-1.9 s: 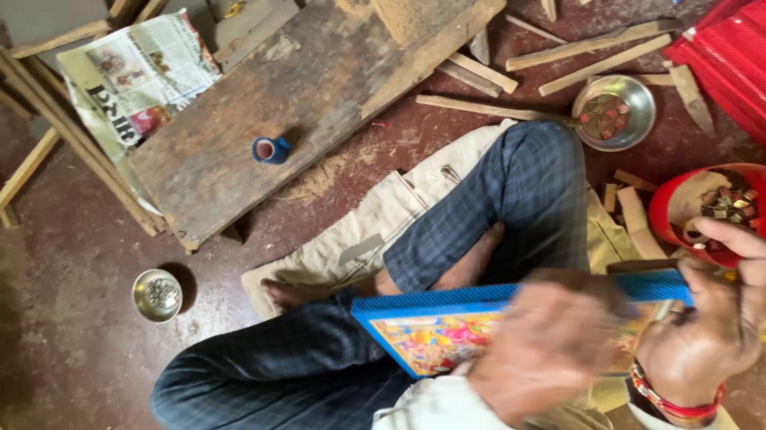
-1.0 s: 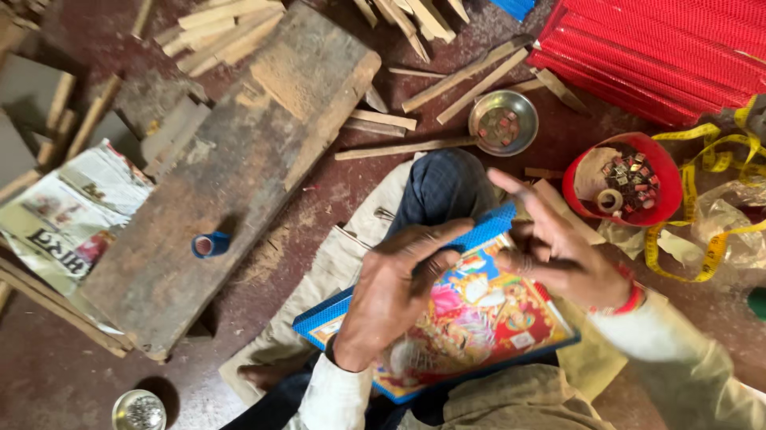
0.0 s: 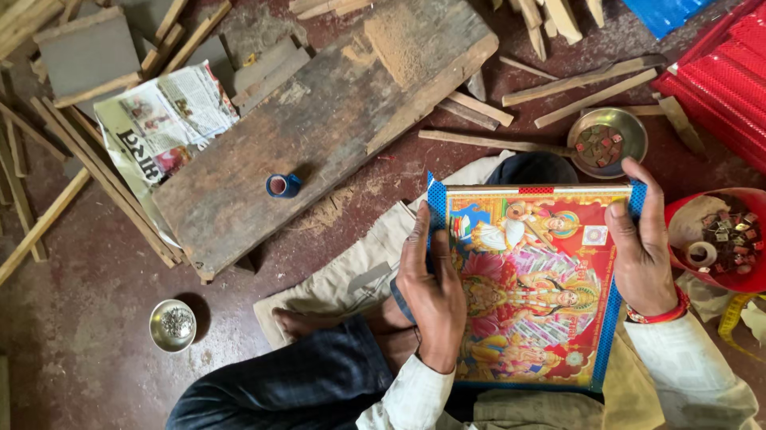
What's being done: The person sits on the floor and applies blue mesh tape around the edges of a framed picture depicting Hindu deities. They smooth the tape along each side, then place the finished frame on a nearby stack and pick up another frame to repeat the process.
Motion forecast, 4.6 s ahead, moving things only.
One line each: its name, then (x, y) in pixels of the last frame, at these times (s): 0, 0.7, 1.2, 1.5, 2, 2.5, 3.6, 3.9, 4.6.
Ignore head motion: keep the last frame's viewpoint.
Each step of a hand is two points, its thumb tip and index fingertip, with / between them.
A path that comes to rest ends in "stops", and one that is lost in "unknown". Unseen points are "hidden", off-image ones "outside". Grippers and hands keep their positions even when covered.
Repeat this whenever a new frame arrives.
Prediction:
framed picture of Hindu deities: (527, 287) (523, 286) (520, 292) (516, 294) (517, 300) (514, 307) (515, 311) (509, 309) (544, 283)
left hand: (442, 234)/(423, 204) (434, 242)/(416, 215) (423, 246)/(411, 217) (403, 243)/(400, 212) (396, 242)/(399, 222) (386, 240)/(389, 244) (358, 268)/(358, 236) (384, 272)/(369, 251) (452, 190)/(452, 195)
right hand: (619, 204)/(627, 165) (603, 189)/(598, 158) (586, 191)/(583, 167) (582, 195)/(579, 170) (573, 200)/(569, 172) (573, 211)/(573, 184) (579, 221)/(582, 195) (571, 214)/(575, 193) (625, 170)/(607, 168)

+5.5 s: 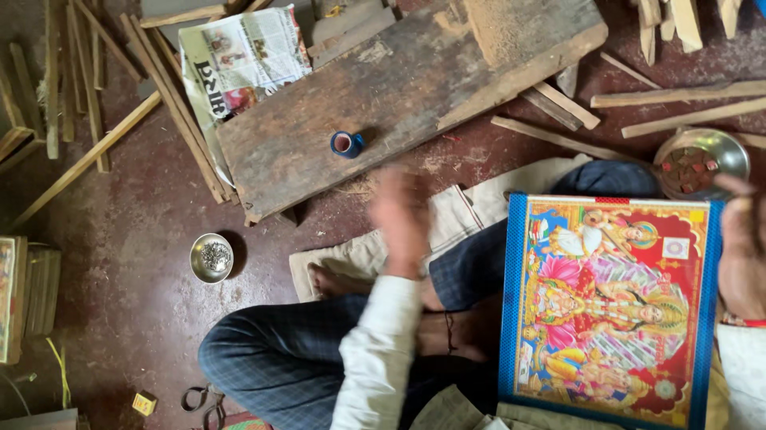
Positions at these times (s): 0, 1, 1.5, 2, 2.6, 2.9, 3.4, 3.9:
framed picture of Hindu deities: (608, 308) (596, 294) stops
roll of blue mesh tape: (346, 145) (525, 258) (546, 276) (551, 277) (480, 172) (468, 173) (471, 174) (479, 174)
left hand: (420, 173)/(416, 159) (541, 272)/(534, 250) (555, 289)/(548, 269) (571, 295)/(561, 274) (532, 187)/(495, 185) (514, 188)/(468, 192) (527, 187)/(491, 187) (534, 185)/(500, 184)
right hand: (746, 201)/(723, 186) (577, 250)/(575, 214) (590, 272)/(577, 257) (600, 277)/(597, 264) (764, 190)/(759, 191) (748, 193)/(743, 197) (759, 198)/outside (752, 187)/outside

